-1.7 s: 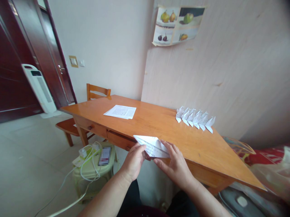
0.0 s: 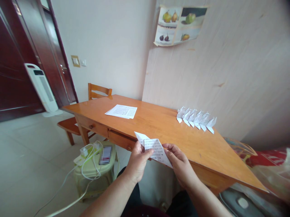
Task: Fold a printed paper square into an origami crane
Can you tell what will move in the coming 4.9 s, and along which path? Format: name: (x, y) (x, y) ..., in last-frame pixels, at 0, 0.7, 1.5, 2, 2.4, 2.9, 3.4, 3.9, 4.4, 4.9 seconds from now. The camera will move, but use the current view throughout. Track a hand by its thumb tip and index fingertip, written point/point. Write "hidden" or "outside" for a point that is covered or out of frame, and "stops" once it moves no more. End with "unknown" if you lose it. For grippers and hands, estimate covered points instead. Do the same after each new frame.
partly folded printed paper: (153, 149) (154, 147) (169, 137) (175, 141) stops
left hand: (155, 149)/(151, 140) (148, 143)/(151, 140) (158, 143)/(160, 133) (167, 143)/(170, 143) (168, 143)/(170, 145) (169, 140)/(168, 143) (167, 138)/(168, 142) (170, 141)/(167, 142) (170, 140)/(170, 141) (168, 142)/(172, 144)
right hand: (166, 149)/(164, 148) (164, 152)/(164, 148) (179, 138)/(176, 137) (182, 140)/(178, 140) (178, 145)/(174, 143) (175, 144)/(175, 149) (176, 144)/(177, 146) (176, 144)/(177, 145) (178, 143)/(178, 144) (176, 144)/(177, 145)

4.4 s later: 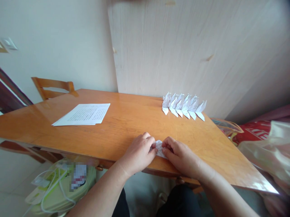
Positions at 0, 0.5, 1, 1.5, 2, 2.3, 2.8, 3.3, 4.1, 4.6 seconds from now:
partly folded printed paper: (159, 148) (158, 147) (162, 149) (164, 150) (161, 151) (160, 151) (161, 151) (160, 154) (157, 159) (157, 159)
left hand: (154, 148)/(154, 150) (152, 153)/(157, 155) (154, 157)/(158, 159) (155, 158)/(159, 158) (154, 157)/(159, 156) (153, 158)/(159, 156) (154, 157)/(157, 157) (155, 156)/(158, 156) (154, 162)/(162, 157) (154, 164)/(162, 158)
right hand: (165, 149)/(166, 151) (162, 152)/(164, 153) (168, 142)/(166, 142) (163, 143)/(161, 143) (163, 144)/(163, 144) (163, 146)/(163, 150) (166, 150)/(162, 154) (170, 156)/(167, 161) (169, 171)/(166, 175) (169, 168)/(161, 166)

